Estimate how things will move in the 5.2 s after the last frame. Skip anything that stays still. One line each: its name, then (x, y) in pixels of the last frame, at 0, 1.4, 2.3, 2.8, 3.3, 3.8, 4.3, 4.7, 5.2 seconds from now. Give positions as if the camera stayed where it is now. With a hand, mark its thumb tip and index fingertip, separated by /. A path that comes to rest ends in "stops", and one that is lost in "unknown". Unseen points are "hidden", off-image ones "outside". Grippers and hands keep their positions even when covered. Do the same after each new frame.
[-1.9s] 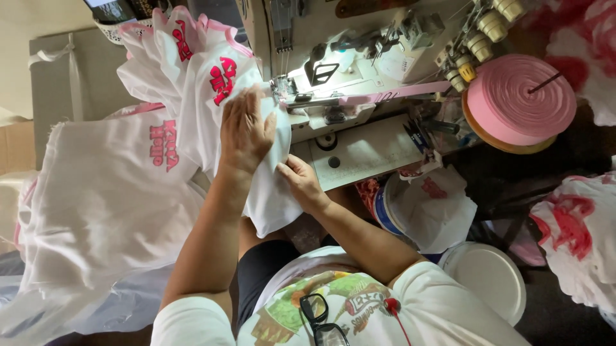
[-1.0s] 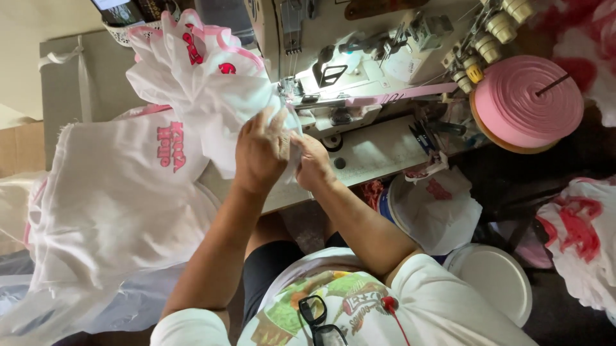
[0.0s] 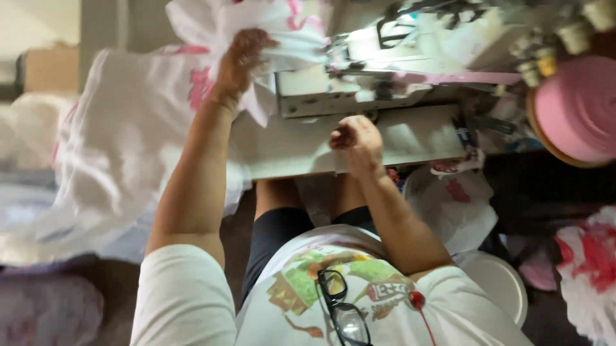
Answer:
white Hello Kitty garment piece: (269, 43) (279, 28) (279, 28) (279, 28) (279, 28) hidden hidden hidden hidden
white Hello Kitty garment piece: (140, 125) (282, 184) (299, 157) (304, 150) (299, 118) (293, 91) (288, 83) (293, 84) (300, 95)
left hand: (271, 69)/(274, 49) (316, 114)/(326, 89) (334, 105)/(342, 91) (329, 110)/(338, 101) (287, 85)/(292, 84) (326, 83)/(323, 54) (324, 80)/(329, 64) (331, 93)/(326, 67) (317, 60)/(302, 40)
right hand: (347, 119)/(344, 124) (335, 97)/(321, 105) (334, 97)/(327, 105) (331, 140)/(330, 144) (327, 101)/(333, 105) (329, 106)/(326, 109) (313, 120)/(311, 121) (321, 124)/(320, 124) (332, 100)/(329, 109)

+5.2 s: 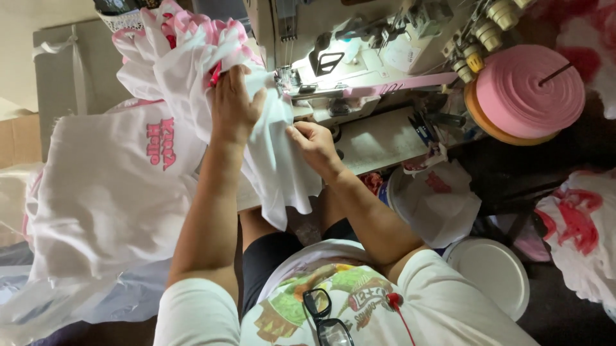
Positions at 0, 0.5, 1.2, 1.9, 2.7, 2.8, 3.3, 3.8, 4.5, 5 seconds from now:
white Hello Kitty garment piece: (255, 130) (255, 120) (228, 84) (215, 77) (215, 77) (215, 77) (215, 77) (215, 77) (215, 77) hidden
white Hello Kitty garment piece: (111, 183) (111, 183) (111, 183) (111, 183) (212, 237) (233, 251) (252, 160) (260, 153) (260, 158) (257, 147)
left hand: (266, 95)/(248, 80) (249, 158)/(255, 156) (278, 115)/(260, 87) (180, 182)/(173, 173) (137, 264)/(152, 245) (159, 224)/(174, 203) (285, 133)/(285, 112) (280, 123)/(286, 111) (284, 131)/(294, 115) (229, 133)/(234, 132)
right hand: (289, 128)/(287, 137) (300, 129)/(301, 133) (288, 130)/(286, 138) (288, 157)/(285, 163) (239, 228)/(231, 231) (264, 179)/(261, 180) (288, 148)/(285, 150) (283, 133)/(289, 139) (295, 165)/(298, 172) (296, 126)/(299, 134)

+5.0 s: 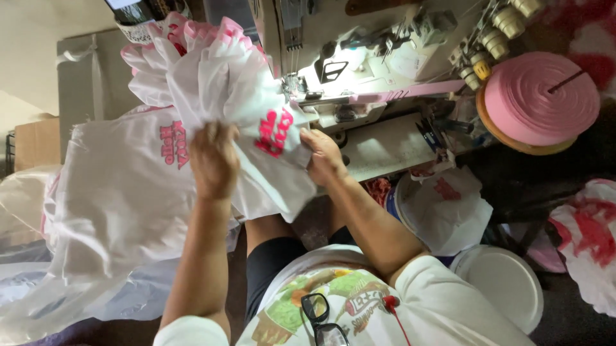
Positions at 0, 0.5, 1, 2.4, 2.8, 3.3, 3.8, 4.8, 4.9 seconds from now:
white Hello Kitty garment piece: (262, 149) (256, 136) (252, 125) (251, 138) (257, 132) (259, 124) (243, 101) (228, 89) (215, 78)
left hand: (235, 135)/(239, 135) (286, 130)/(284, 113) (272, 94)/(258, 71) (288, 139)/(292, 116) (290, 130)/(296, 116) (272, 189)/(277, 180) (245, 124)/(248, 115) (278, 100)/(262, 75) (269, 86)/(252, 62)
right hand: (300, 129)/(302, 137) (288, 133)/(287, 138) (286, 143)/(283, 155) (288, 155)/(286, 151) (291, 145)/(291, 155) (298, 152)/(301, 160) (300, 136)/(298, 138) (298, 141)/(295, 151) (300, 145)/(300, 152)

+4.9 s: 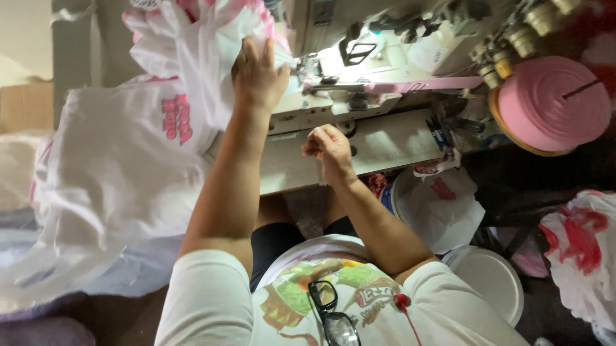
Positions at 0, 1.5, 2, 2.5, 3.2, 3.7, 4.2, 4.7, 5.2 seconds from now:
white Hello Kitty garment piece: (229, 53) (240, 37) (240, 37) (240, 37) hidden hidden hidden hidden hidden
white Hello Kitty garment piece: (120, 159) (260, 191) (261, 156) (271, 160) (284, 144) (287, 148) (280, 143) (265, 115) (259, 99)
left hand: (284, 68)/(268, 40) (219, 117)/(219, 95) (310, 122)/(307, 97) (309, 121)/(318, 104) (282, 174)/(285, 164) (278, 193)/(289, 183) (255, 141)/(269, 137) (298, 116)/(303, 98) (290, 75)/(279, 51)
right hand: (313, 131)/(312, 139) (311, 109)/(299, 115) (309, 136)/(305, 140) (299, 130)/(298, 132) (315, 142)/(309, 124) (306, 132)/(309, 136) (322, 128)/(323, 129) (298, 121)/(299, 121) (297, 124)/(291, 127)

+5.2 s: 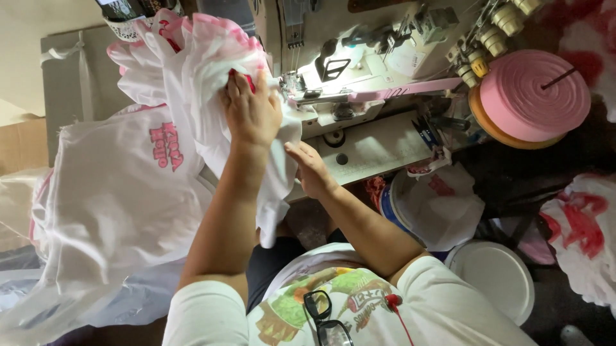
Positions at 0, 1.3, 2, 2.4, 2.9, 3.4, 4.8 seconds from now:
white Hello Kitty garment piece: (245, 120) (257, 123) (250, 112) (239, 102) (213, 86) (221, 88) (185, 80)
white Hello Kitty garment piece: (116, 183) (116, 183) (116, 183) (116, 183) (116, 183) (116, 183) (205, 230)
bunch of pink-trimmed white garments: (149, 58) (149, 58) (149, 58) (149, 58) (149, 58) (150, 71) (74, 86)
left hand: (274, 94)/(261, 72) (251, 92)/(248, 74) (217, 86)/(211, 83) (282, 131)/(283, 112) (265, 92)/(251, 70) (200, 104)/(190, 77) (114, 264)/(126, 239)
right hand: (284, 142)/(279, 144) (301, 128)/(313, 140) (285, 135)/(289, 134) (286, 136)/(285, 142) (299, 155)/(299, 165) (294, 172)/(299, 174) (259, 259)/(250, 255)

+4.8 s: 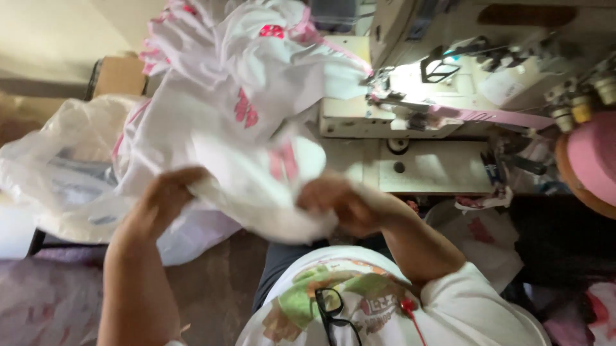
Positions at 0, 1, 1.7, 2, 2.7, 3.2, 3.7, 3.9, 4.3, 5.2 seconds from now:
white Hello Kitty garment piece: (265, 187) (326, 163) (326, 172) (317, 186) (310, 163) (315, 169) (320, 161) (316, 158) (322, 154) (343, 150)
left hand: (192, 187)/(205, 171) (325, 120)/(333, 121) (319, 167)/(325, 128) (254, 182)/(260, 175) (365, 127)/(371, 103) (356, 128)/(358, 120) (343, 89)/(349, 84) (368, 125)/(374, 105) (372, 110)/(371, 95) (351, 162)/(352, 152)
right hand: (327, 219)/(318, 214) (365, 115)/(353, 129) (334, 148)/(335, 153) (379, 155)/(376, 163) (361, 144)/(363, 140) (362, 131)/(358, 131) (360, 130)/(355, 132) (359, 137)/(350, 141) (369, 119)/(364, 128) (375, 138)/(375, 142)

